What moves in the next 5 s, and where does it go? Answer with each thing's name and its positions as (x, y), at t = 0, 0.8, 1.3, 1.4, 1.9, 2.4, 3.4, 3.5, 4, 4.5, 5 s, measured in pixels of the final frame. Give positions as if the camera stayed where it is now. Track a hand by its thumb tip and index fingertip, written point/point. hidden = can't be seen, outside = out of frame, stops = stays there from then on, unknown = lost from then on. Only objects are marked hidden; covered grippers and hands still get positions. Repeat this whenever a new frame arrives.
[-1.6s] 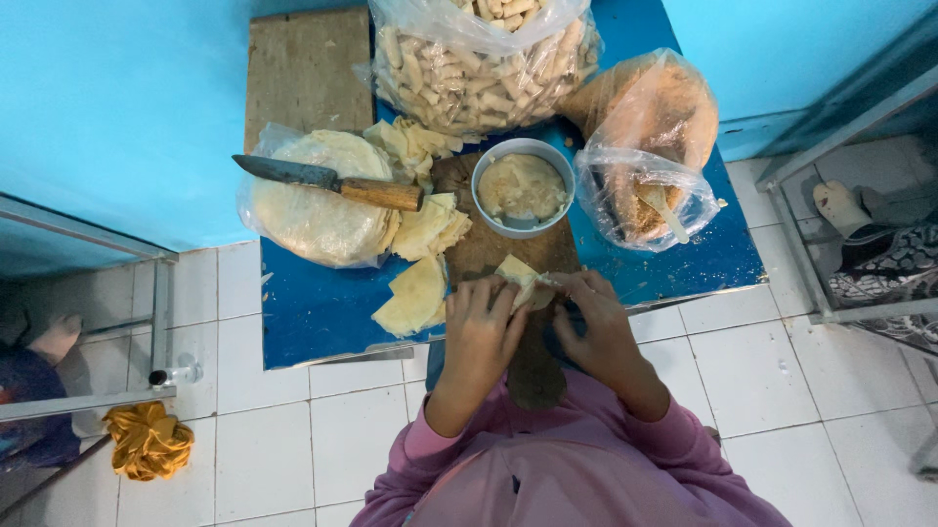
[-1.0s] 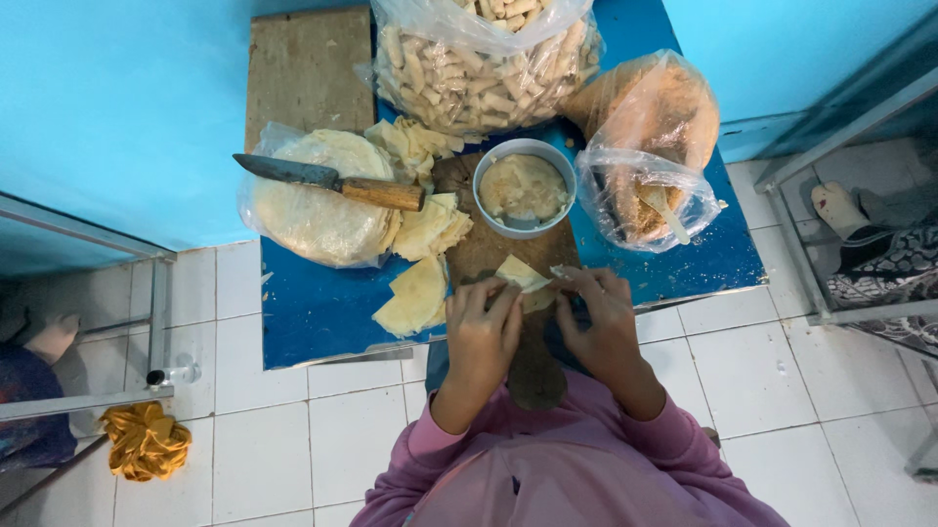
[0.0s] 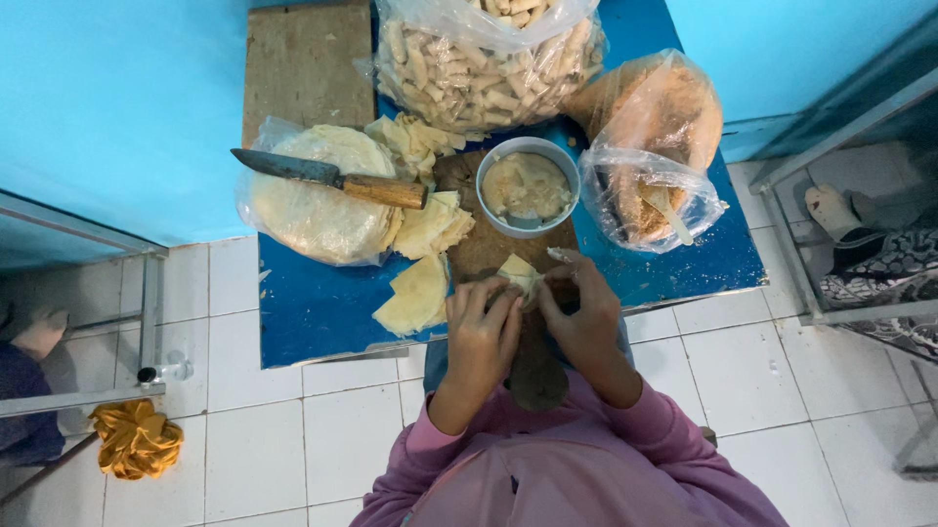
left hand: (520, 305)/(518, 290) (529, 287)/(519, 275) (511, 286)/(502, 284) (508, 287)/(499, 285) (512, 295)/(508, 286) (509, 301)/(511, 290) (515, 312)/(513, 293) (512, 304)/(513, 292) (507, 290)/(506, 286) (509, 292)/(509, 286) (504, 283)/(508, 274)
right hand: (540, 283)/(556, 253) (538, 290)/(557, 248) (548, 287)/(568, 246) (550, 288)/(566, 247) (527, 294)/(546, 252) (527, 300)/(532, 274) (530, 294)/(523, 255) (530, 297)/(525, 254) (529, 289)/(523, 256) (526, 290)/(519, 252) (528, 286)/(515, 254)

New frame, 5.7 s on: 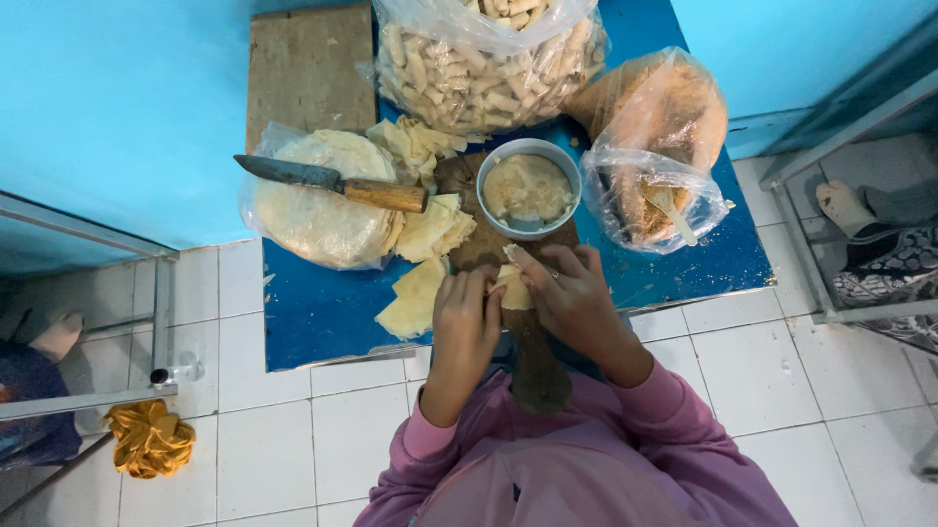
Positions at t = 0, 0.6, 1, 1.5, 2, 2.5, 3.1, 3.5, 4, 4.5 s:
pale yellow pastry wrapper: (509, 275) (522, 262) (555, 264) (530, 300) (532, 298) (567, 115) hidden hidden hidden hidden
left hand: (499, 289)/(493, 279) (499, 300)/(497, 291) (514, 298)/(500, 268) (548, 312)/(511, 255) (535, 316)/(526, 269) (486, 288)/(465, 262) (505, 287)/(498, 281) (495, 300)/(500, 282) (499, 295)/(503, 282) (497, 300)/(491, 280)
right hand: (529, 282)/(516, 251) (530, 267)/(533, 240) (564, 269)/(589, 224) (548, 311)/(556, 250) (546, 315)/(547, 251) (581, 157)/(588, 92) (560, 286)/(571, 244) (554, 270)/(567, 231) (537, 240)/(549, 222) (510, 312)/(501, 258)

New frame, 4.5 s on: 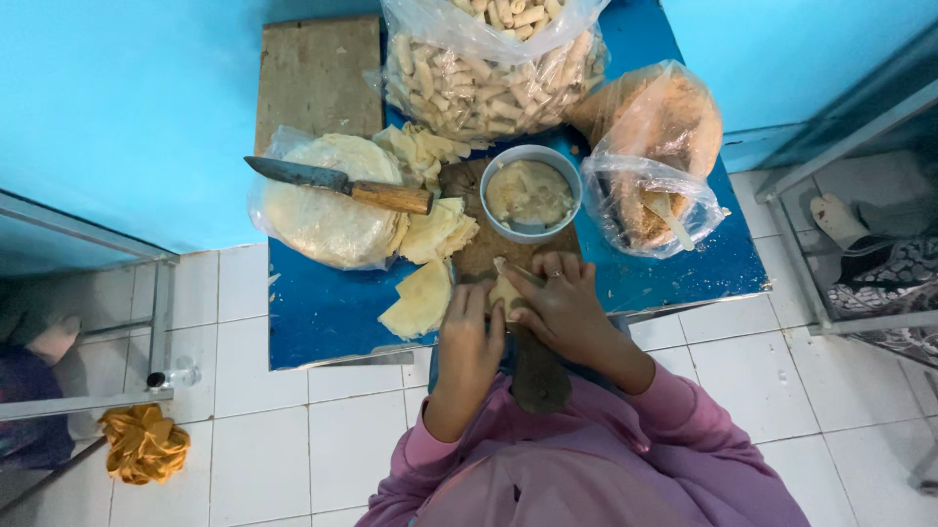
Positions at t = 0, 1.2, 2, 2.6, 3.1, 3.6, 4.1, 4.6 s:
pale yellow pastry wrapper: (509, 291) (519, 293) (521, 293) (522, 294) (521, 294) (523, 294) (534, 292) (538, 283)
left hand: (499, 303)/(492, 284) (498, 304)/(492, 289) (496, 304)/(492, 289) (498, 306)/(494, 289) (494, 304)/(492, 288) (493, 306)/(482, 291) (504, 296)/(498, 284) (515, 277)/(512, 262)
right hand: (511, 316)/(503, 262) (537, 280)/(546, 236) (556, 246)/(543, 216) (575, 242)/(560, 238) (548, 255)/(539, 203) (677, 243)/(696, 236) (658, 202)/(684, 201) (692, 212)/(705, 217)

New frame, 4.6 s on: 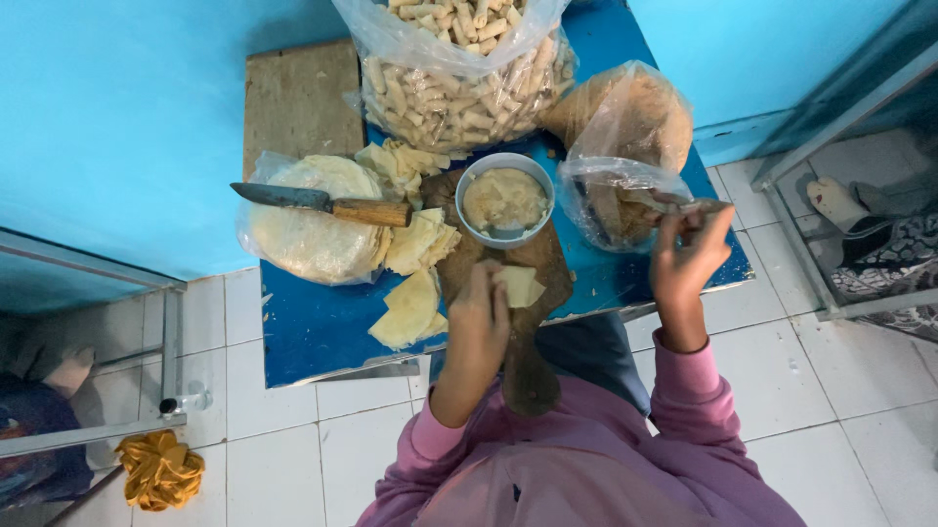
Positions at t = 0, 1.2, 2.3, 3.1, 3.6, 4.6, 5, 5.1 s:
pale yellow pastry wrapper: (519, 287) (506, 295) (502, 286) stops
small pale plastic spoon: (652, 203) (555, 284) (628, 210) stops
left hand: (503, 283)/(498, 268) (479, 303)/(472, 280) (499, 310)/(503, 297) (504, 316)/(505, 299) (495, 310)/(499, 298) (495, 294)/(497, 287) (496, 293)/(498, 284) (495, 289)/(496, 280)
right hand: (674, 206)/(687, 211) (623, 316)/(635, 313) (522, 303)/(534, 265) (523, 313)/(518, 284) (521, 306)/(518, 275) (517, 299)/(504, 274) (521, 291)/(507, 260) (522, 289)/(508, 260)

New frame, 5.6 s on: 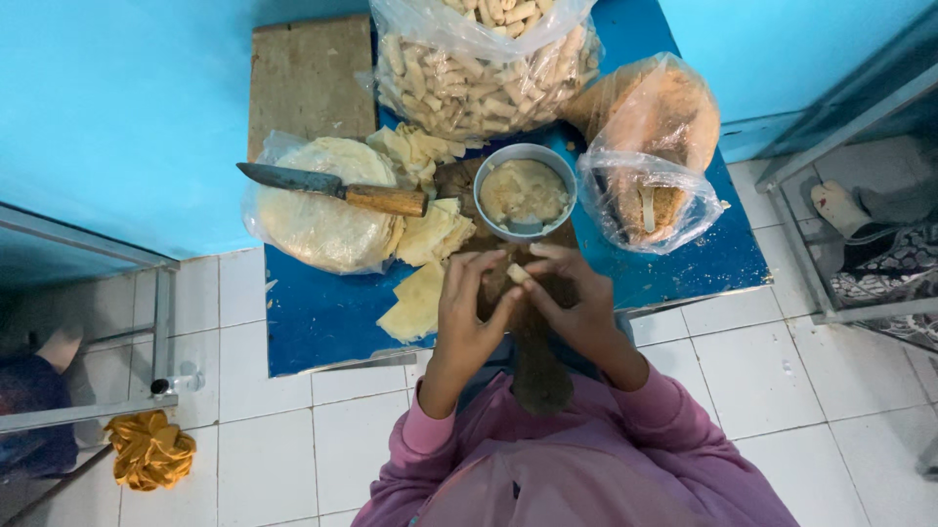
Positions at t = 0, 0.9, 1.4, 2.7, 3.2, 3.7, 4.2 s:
pale yellow pastry wrapper: (519, 275) (531, 7) hidden hidden hidden hidden hidden
pale yellow pastry wrapper: (419, 297) (428, 291) (434, 293) (532, 289) stops
left hand: (515, 288)/(499, 252) (429, 301)/(398, 278) (424, 296)/(407, 283) (525, 290)/(511, 255) (516, 299)/(499, 282) (506, 303)/(489, 294) (496, 306)/(494, 297)
right hand: (528, 284)/(535, 254) (545, 203)/(555, 132) (528, 262)/(553, 217) (565, 290)/(549, 270) (532, 305)/(538, 260) (563, 279)/(568, 235) (645, 223)/(666, 205)

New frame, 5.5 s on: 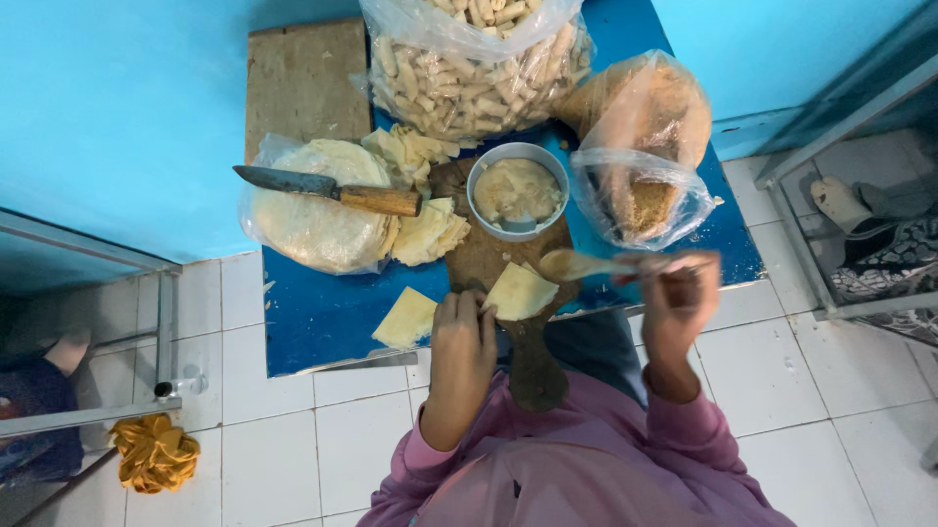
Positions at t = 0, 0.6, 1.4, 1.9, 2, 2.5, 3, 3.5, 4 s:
small pale plastic spoon: (589, 265) (533, 303) (645, 204) stops
left hand: (490, 309)/(484, 302) (495, 299)/(490, 298) (502, 304)/(499, 296) (495, 305)/(492, 302) (487, 305)/(481, 303) (490, 315)/(490, 295) (512, 313)/(515, 295) stops
right hand: (648, 264)/(670, 265) (581, 338)/(588, 353) (559, 276)/(576, 262) (515, 299)/(525, 269) (521, 296)/(532, 265) (534, 294)/(546, 259) (559, 292)/(571, 255) (534, 308)/(539, 287) (532, 311)/(546, 282)

